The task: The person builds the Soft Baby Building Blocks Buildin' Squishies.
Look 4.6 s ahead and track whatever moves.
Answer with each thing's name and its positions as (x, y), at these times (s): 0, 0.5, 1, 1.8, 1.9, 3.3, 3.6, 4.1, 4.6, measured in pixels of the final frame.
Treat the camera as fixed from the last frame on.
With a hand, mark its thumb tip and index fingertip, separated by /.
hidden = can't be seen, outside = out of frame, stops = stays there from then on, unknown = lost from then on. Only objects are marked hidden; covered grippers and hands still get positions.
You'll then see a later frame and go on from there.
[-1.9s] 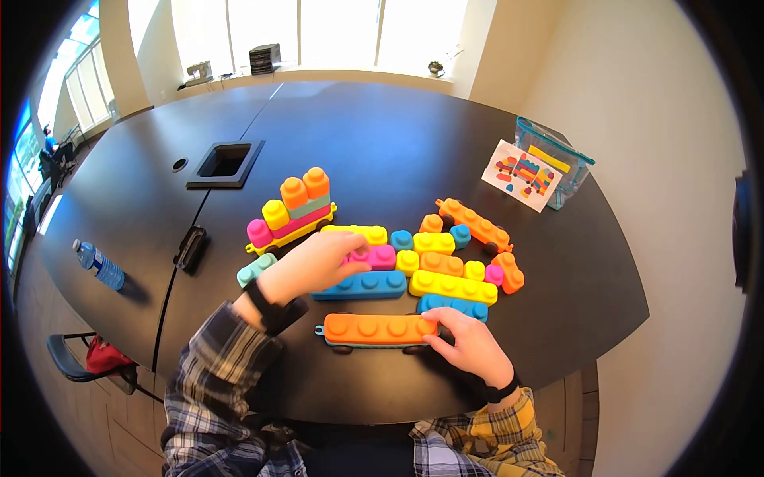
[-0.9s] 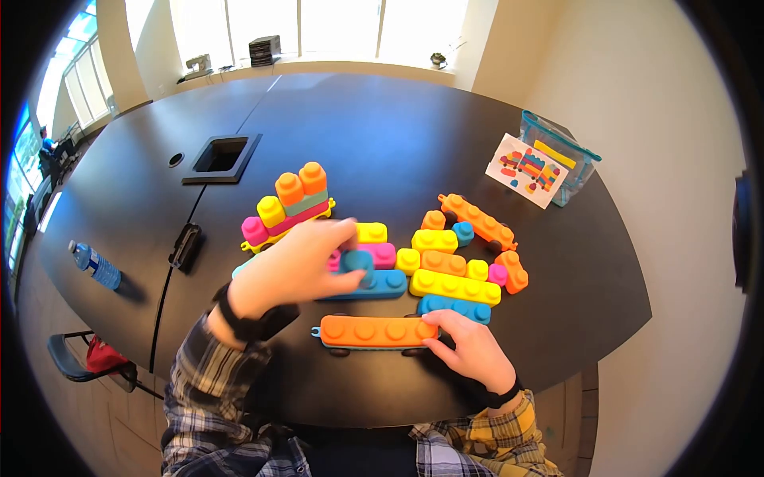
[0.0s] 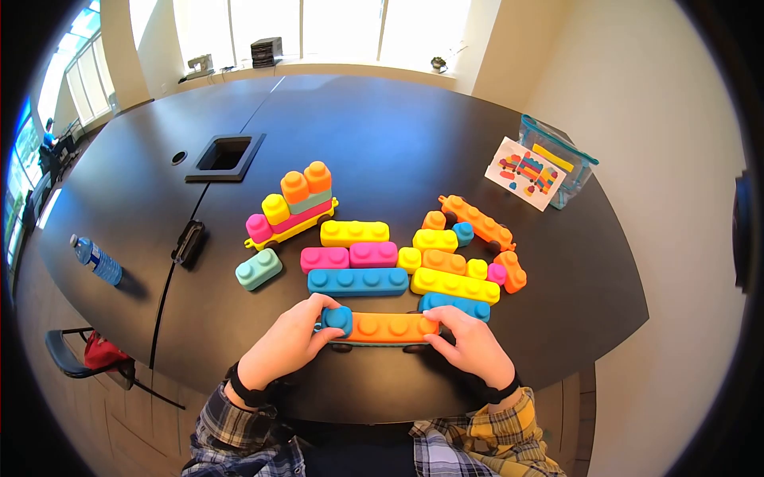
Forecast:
yellow three-stud block: (355, 233) (355, 233) (355, 233) (350, 231) (349, 231) (395, 322) stops
left hand: (338, 330)/(332, 306) (331, 336)/(332, 308) (333, 335)/(335, 310) (332, 331)/(329, 319) (333, 332)/(328, 319) (333, 331)/(329, 314) (336, 333)/(329, 316) (331, 331)/(328, 315) (305, 267)/(323, 238)
right hand: (427, 333)/(429, 314) (425, 334)/(427, 313) (440, 322)/(443, 300) (377, 230)/(380, 220) (378, 230)/(381, 218) (412, 330)/(409, 299) stops

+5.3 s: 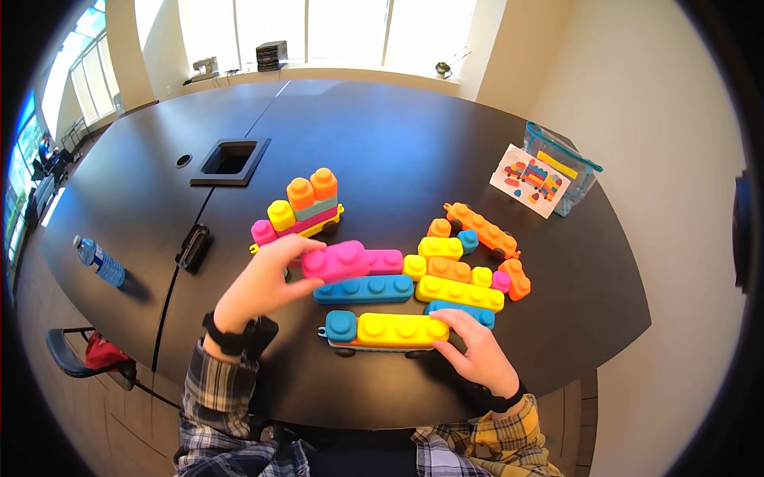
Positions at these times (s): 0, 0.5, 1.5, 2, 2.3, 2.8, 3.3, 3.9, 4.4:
yellow three-stud block: (401, 329) (411, 329) (408, 330) (408, 328) (406, 333) (398, 343) stops
pink two-stud block: (333, 261) (358, 319) (353, 321) stops
pink two-stud block: (382, 261) (382, 261) (379, 262) (385, 249) (418, 303) (422, 322) stops
left hand: (318, 284)/(325, 247) (339, 338)/(357, 302) (344, 334)/(337, 302) stops
right hand: (434, 340)/(435, 311) (434, 340)/(434, 313) (398, 260)/(402, 246) (403, 251)/(405, 242) (442, 304)/(441, 286) (423, 336)/(418, 304) (418, 338)/(414, 304) (433, 332)/(433, 303) (403, 289)/(402, 270)

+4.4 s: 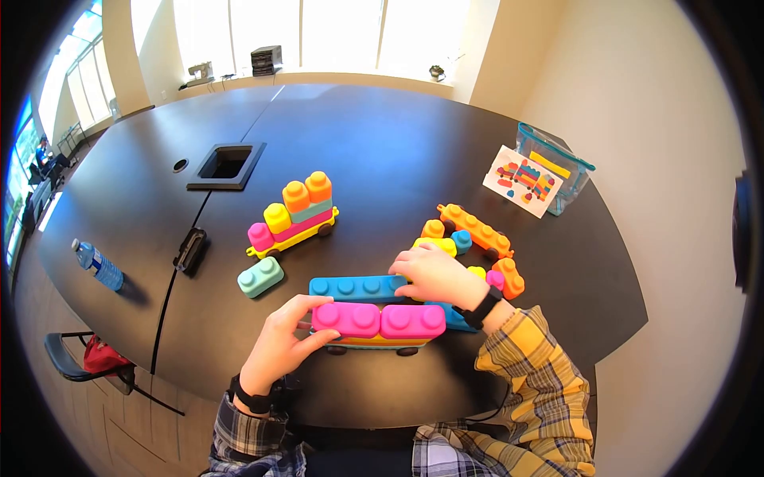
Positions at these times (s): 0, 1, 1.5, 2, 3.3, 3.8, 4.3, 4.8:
pink two-stud block: (346, 318) (347, 334) (348, 335) (346, 335) (349, 337) (348, 338) (349, 338) (354, 340)
pink two-stud block: (413, 321) (408, 334) (407, 337) (405, 337) (406, 338) (409, 338) stops
long blue four-stud block: (359, 289) (379, 309) (379, 314) (378, 314) (369, 324) (351, 329) (369, 324) (388, 318)
small orange one-stud block: (433, 229) (433, 229) (433, 229) (433, 229) (317, 300) (314, 309) (321, 313) (333, 307)
left hand: (337, 331)/(330, 297) (320, 322)/(311, 269) (322, 326)/(322, 289) (323, 323)/(319, 288) (339, 326)/(325, 285) (337, 329)/(328, 288) (342, 327)/(332, 289) (337, 336)/(325, 286)
right hand: (398, 289)/(396, 271) (441, 310)/(440, 288) (433, 321)/(432, 300) (432, 320)/(431, 300) (341, 298)/(328, 270) (329, 311)/(336, 296) (334, 311)/(344, 299) (439, 349)/(441, 293)

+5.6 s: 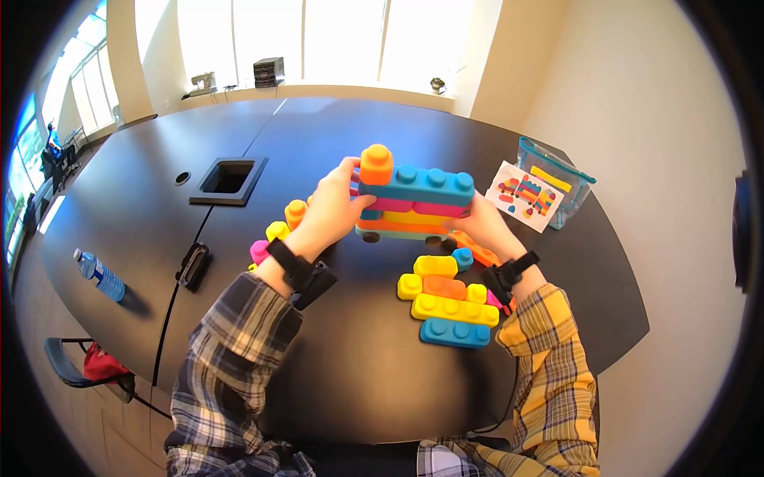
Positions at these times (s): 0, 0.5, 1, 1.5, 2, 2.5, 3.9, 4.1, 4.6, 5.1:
mint wagon with long orange block: (403, 229) (394, 236) stops
yellow three-stud block: (415, 218) (403, 225) stops
pink two-stud block: (388, 204) (379, 212) (373, 211) stops
pink two-stud block: (439, 210) (422, 216) stops
long blue four-stud block: (417, 186) (401, 195) stops
small orange one-stud block: (376, 165) (369, 177) stops
orange wheeled wagon base: (475, 249) hidden hidden hidden (470, 241) (489, 233) (387, 358) (388, 358) (387, 357) (392, 363)
blue three-stud block: (455, 333) (455, 333) (455, 333) (455, 333) (455, 333) (455, 333) (455, 333) (455, 333) (458, 333) (394, 347)
yellow wagon with stepped blocks: (281, 233) (281, 233) (305, 231) (307, 232) (297, 240) stops
left hand: (371, 196)/(363, 164) (367, 205)/(357, 174) (320, 247)/(307, 198) (321, 252)/(307, 199) (319, 314)/(307, 265) (323, 337)/(306, 296) (355, 371)/(354, 336) (354, 372)/(353, 336) (347, 373)/(346, 337) (360, 368)/(356, 318)
right hand: (444, 222)/(447, 190) (428, 230)/(431, 204) (426, 230)/(431, 207) (425, 232)/(429, 204) (485, 261)/(487, 237) (498, 272)/(503, 239) (429, 360)/(429, 346) (450, 349)/(454, 332) (482, 337)/(490, 320) (426, 353)/(433, 336)

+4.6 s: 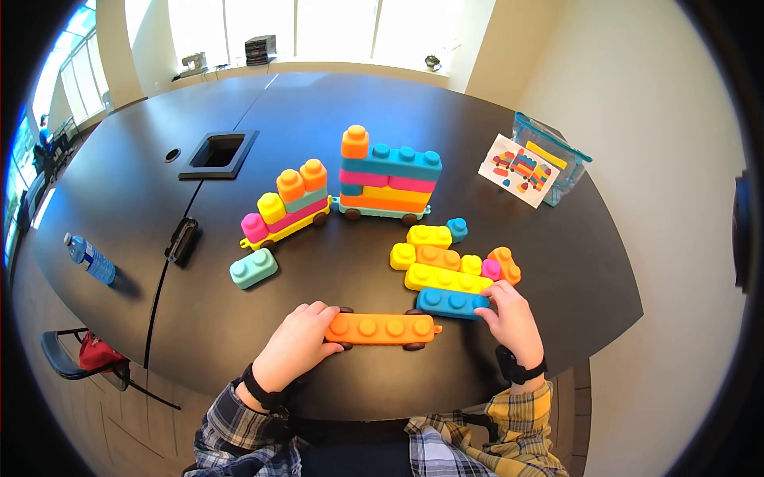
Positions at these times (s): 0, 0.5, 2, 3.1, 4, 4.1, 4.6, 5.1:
blue three-stud block: (452, 304) (387, 317) (369, 321) stops
small yellow one-stud block: (402, 256) (402, 256) (402, 256) (432, 317) (424, 320) stops
left hand: (339, 347)/(337, 309) (353, 341)/(348, 288) (342, 332)/(341, 307) (341, 331)/(342, 308) (341, 330)/(341, 305) (341, 330)/(341, 305) (342, 329)/(342, 305) (342, 335)/(339, 300)
right hand: (477, 310)/(485, 293) (421, 324)/(427, 307) (429, 331)/(430, 313) (443, 322)/(443, 301) (427, 327)/(428, 309) (426, 327)/(427, 309) (458, 268)/(466, 255) (449, 253)/(456, 239)

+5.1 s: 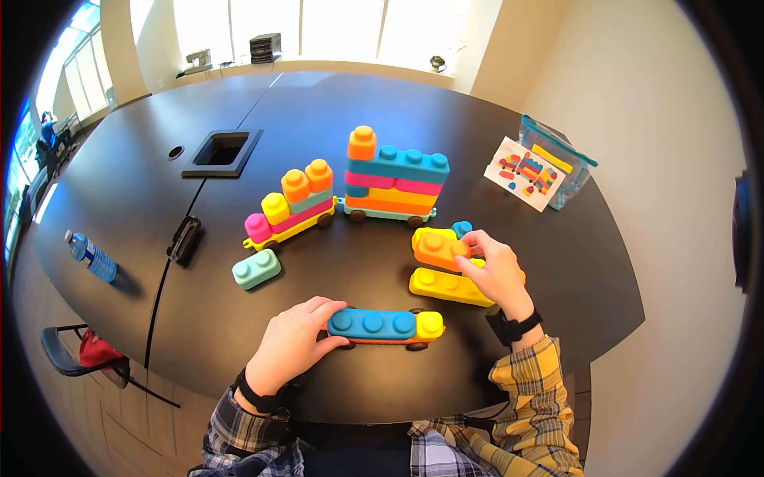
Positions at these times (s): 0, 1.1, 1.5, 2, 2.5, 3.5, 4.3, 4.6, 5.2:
orange wheeled wagon base: (384, 341) (367, 341) (387, 341) stops
blue three-stud block: (371, 324) (399, 324) (406, 325) (407, 325) (408, 324) (389, 336) (387, 337) (379, 338) (380, 338)
orange two-stud block: (442, 250) (359, 320) (364, 320) (366, 320) (368, 319) (360, 317) stops
orange two-stud block: (512, 271) (512, 271) (506, 267) (508, 268) (477, 268) (421, 320) stops
right hand: (455, 257)/(462, 243) (377, 332)/(379, 303) (491, 272)/(503, 249) (504, 279)/(516, 257) (486, 287)/(492, 249) (425, 329)/(409, 301) (424, 329)/(409, 299) (446, 297)/(445, 252) (451, 241)/(451, 230)

